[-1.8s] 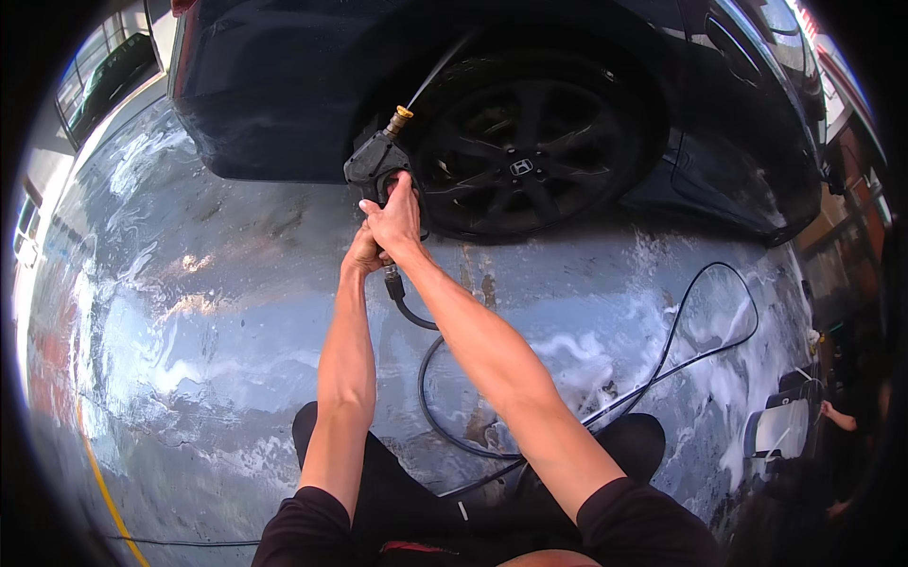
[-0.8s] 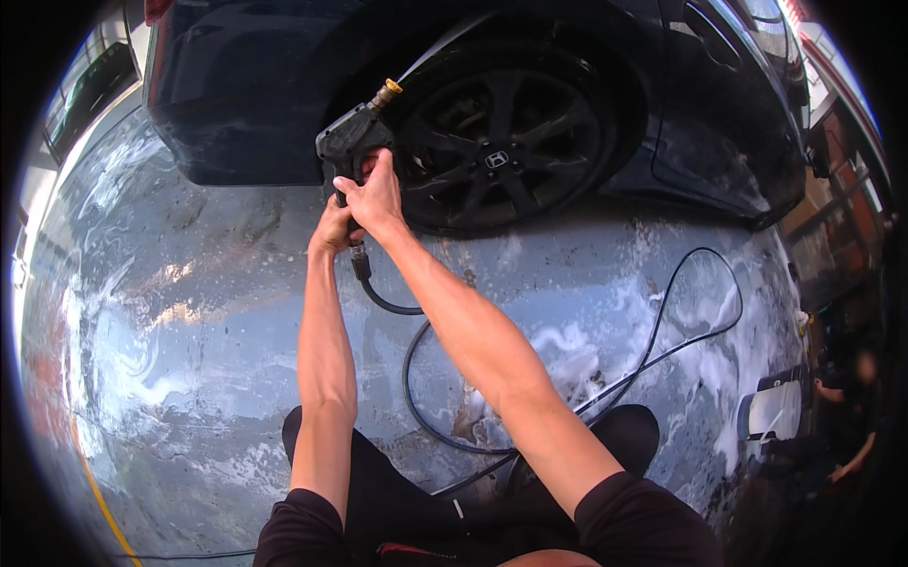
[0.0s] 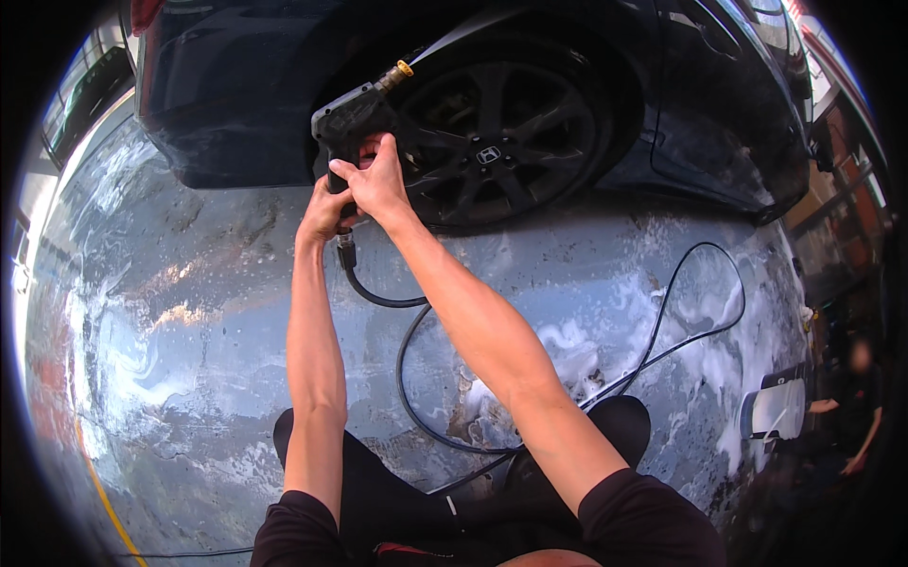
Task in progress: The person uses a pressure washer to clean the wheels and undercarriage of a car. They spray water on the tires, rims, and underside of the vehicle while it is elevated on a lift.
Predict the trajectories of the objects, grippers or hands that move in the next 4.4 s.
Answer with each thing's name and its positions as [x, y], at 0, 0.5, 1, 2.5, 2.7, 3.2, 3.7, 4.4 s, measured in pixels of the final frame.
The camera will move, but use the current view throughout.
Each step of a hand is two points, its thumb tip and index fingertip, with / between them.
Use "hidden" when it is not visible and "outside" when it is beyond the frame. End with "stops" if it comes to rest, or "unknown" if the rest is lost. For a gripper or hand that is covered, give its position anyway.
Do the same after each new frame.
black and red pressure washer gun: [352, 123] [364, 110] [387, 98] [499, 91] [519, 93] [554, 122] [587, 184] [637, 205]
left hand: [364, 183]/[362, 183] [372, 174]/[369, 172] [389, 169]/[385, 165] [480, 156]/[467, 142] [491, 157]/[480, 137] [511, 172]/[502, 135] [540, 217]/[540, 185] [587, 255]/[596, 193]
right hand: [334, 165]/[362, 141] [343, 151]/[373, 130] [365, 139]/[393, 120] [476, 125]/[486, 112] [499, 146]/[511, 130] [579, 176]/[581, 170] [617, 199]/[615, 188] [653, 200]/[640, 193]

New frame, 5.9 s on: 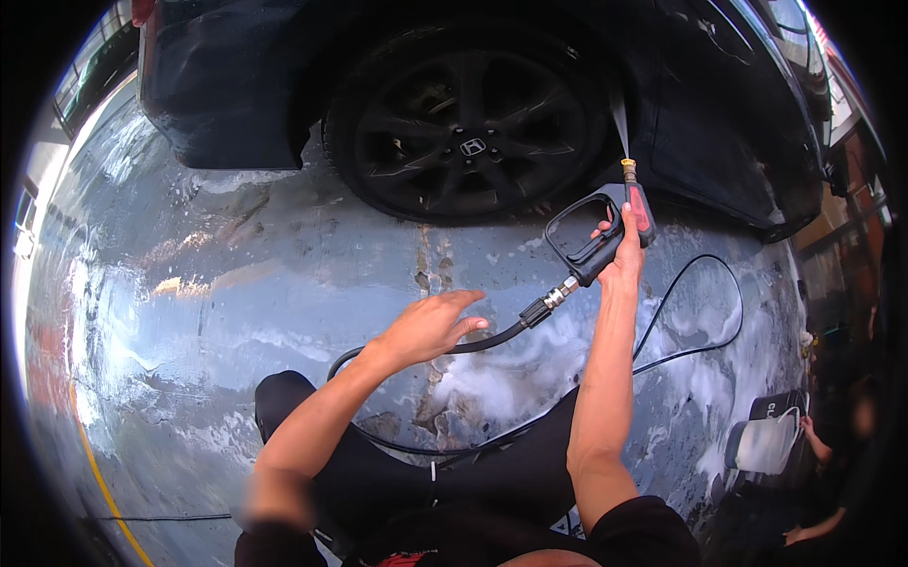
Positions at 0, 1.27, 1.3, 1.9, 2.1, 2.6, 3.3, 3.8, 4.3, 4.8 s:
black and red pressure washer gun: [613, 230] [643, 148] [643, 149] [636, 142] [635, 137] [604, 100] [504, 22] [472, 20] [422, 35] [405, 47]
left hand: [486, 324]/[478, 295] [376, 66]/[355, 50] [376, 66]/[355, 49] [373, 67]/[355, 50] [372, 68]/[359, 52] [372, 73]/[358, 50] [366, 144]/[328, 130] [350, 175]/[319, 165] stops
right hand: [626, 203]/[620, 209] [636, 130]/[640, 137] [636, 130]/[640, 136] [626, 128]/[634, 129] [623, 127]/[632, 127] [584, 100]/[595, 97] [494, 38]/[507, 30] [465, 40]/[484, 31] [423, 60]/[435, 39] [410, 71]/[420, 44]

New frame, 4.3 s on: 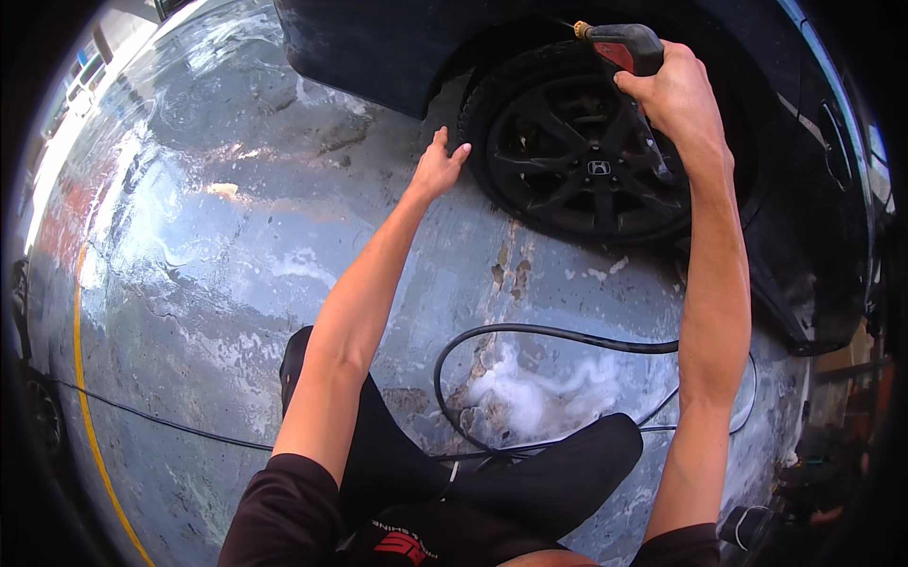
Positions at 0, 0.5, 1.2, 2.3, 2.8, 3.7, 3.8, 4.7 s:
black and red pressure washer gun: [630, 54] [618, 58] [625, 105] [761, 331] hidden hidden hidden hidden
left hand: [468, 145]/[440, 126] [472, 143]/[443, 127] [466, 144]/[439, 130] [460, 104]/[450, 121] [582, 93]/[550, 106] [643, 233]/[609, 230] [634, 220]/[600, 217] [709, 174]/[694, 166]
right hand: [625, 77]/[636, 63] [618, 82]/[629, 61] [631, 133]/[634, 107] [753, 353]/[759, 321] unknown

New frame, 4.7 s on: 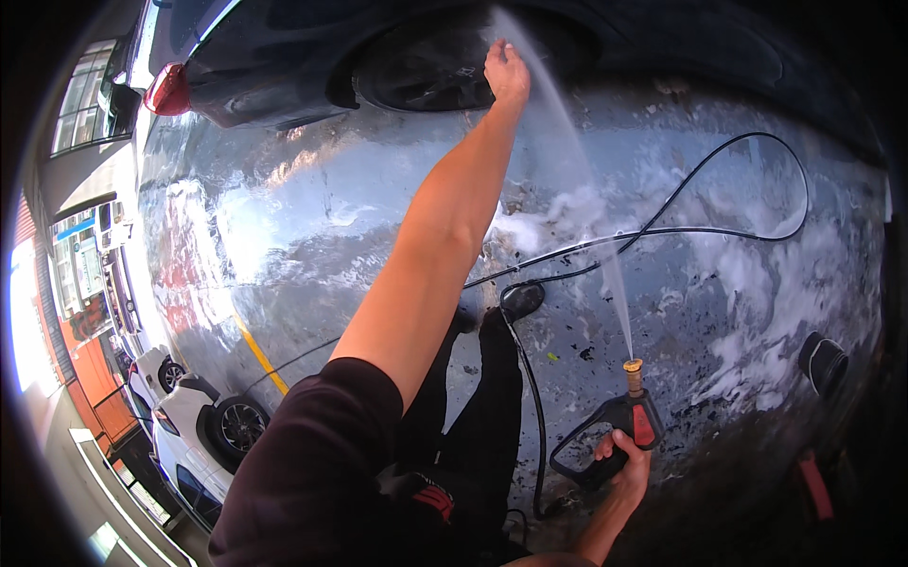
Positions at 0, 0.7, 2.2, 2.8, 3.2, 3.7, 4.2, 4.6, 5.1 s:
black and red pressure washer gun: [627, 428] [604, 435] [454, 547] [453, 450] [366, 412] [385, 473] outside outside outside
black pressure washer hose: [532, 376] [532, 376] [532, 376] [532, 376] [532, 376] [532, 376] [532, 376] [532, 376] outside
left hand: [510, 46]/[504, 41] [533, 134]/[515, 121] [321, 254]/[331, 245] [313, 352]/[320, 344] [306, 359]/[313, 352] [278, 382]/[276, 374] [336, 417]/[341, 409] [433, 566]/[446, 562] outside
right hand: [618, 431]/[617, 420] [597, 441]/[595, 440] [432, 549]/[454, 546] [450, 461]/[450, 462] [365, 424]/[378, 418] [381, 480]/[390, 478] outside outside outside

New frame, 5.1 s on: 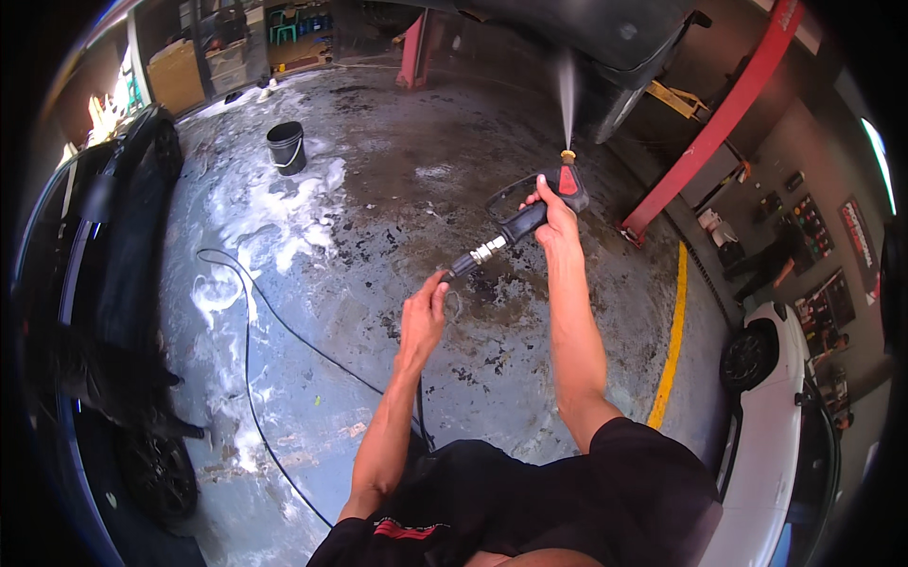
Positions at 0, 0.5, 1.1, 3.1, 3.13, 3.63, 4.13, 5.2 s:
black and red pressure washer gun: [553, 196] [476, 113] [475, 74] [459, 82] [456, 83] [435, 67] [395, 44] [362, 32]
black pressure washer hose: [421, 397] [323, 275] [284, 179] [341, 189] [342, 189] [353, 180] [346, 166] [317, 134]
left hand: [443, 284]/[443, 272] [330, 165]/[333, 159] [362, 96]/[362, 95] [392, 141]/[395, 138] [392, 141]/[395, 138] [392, 131]/[395, 131] [377, 110]/[374, 108] [308, 141]/[307, 147]
right hand: [539, 175]/[538, 184] [449, 98]/[466, 114] [465, 58]/[469, 64] [460, 75]/[457, 79] [457, 76]/[454, 80] [430, 64]/[431, 67] [387, 41]/[391, 43] [357, 34]/[359, 35]

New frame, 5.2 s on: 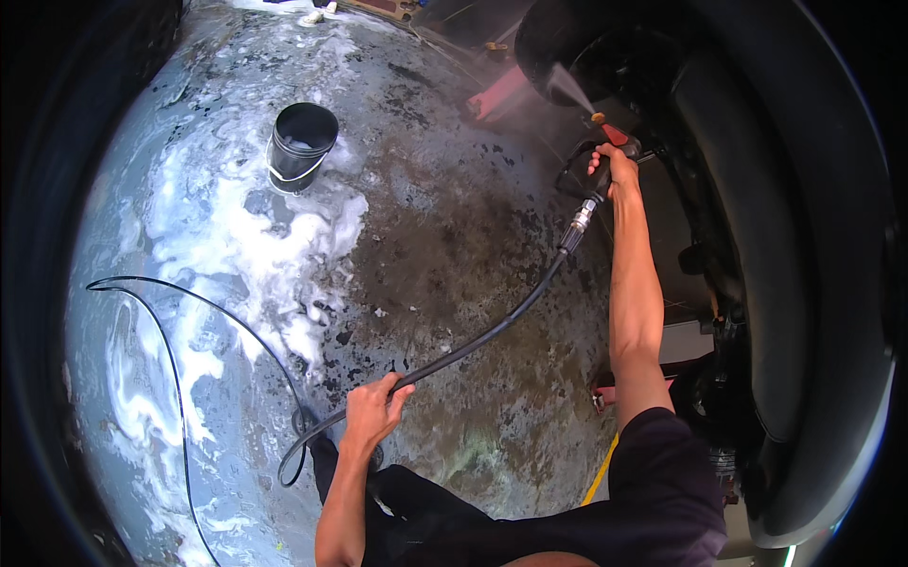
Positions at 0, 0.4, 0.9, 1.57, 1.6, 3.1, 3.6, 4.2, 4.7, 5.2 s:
black and red pressure washer gun: [607, 150] [606, 142] [642, 123] [617, 103] [624, 101] [635, 125] [634, 132] [641, 145] [647, 155] [662, 173]
black pressure washer hose: [433, 367] [444, 350] [445, 298] [456, 290] [450, 288] [445, 237] [452, 244] [439, 271] [431, 290] [443, 311]
left hand: [412, 385]/[399, 379] [427, 365]/[416, 355] [429, 318]/[418, 306] [435, 303]/[424, 292] [435, 302]/[423, 292] [428, 267]/[417, 255] [438, 271]/[429, 260] [415, 299]/[403, 291] [406, 313]/[390, 307] [421, 326]/[403, 316]
right hand: [596, 145]/[597, 147] [597, 147]/[598, 153] [619, 119]/[622, 123] [602, 103]/[604, 110] [603, 103]/[605, 109] [626, 106]/[626, 112] [629, 115]/[625, 125] [632, 126]/[628, 142] [639, 134]/[633, 150] [657, 152]/[651, 164]

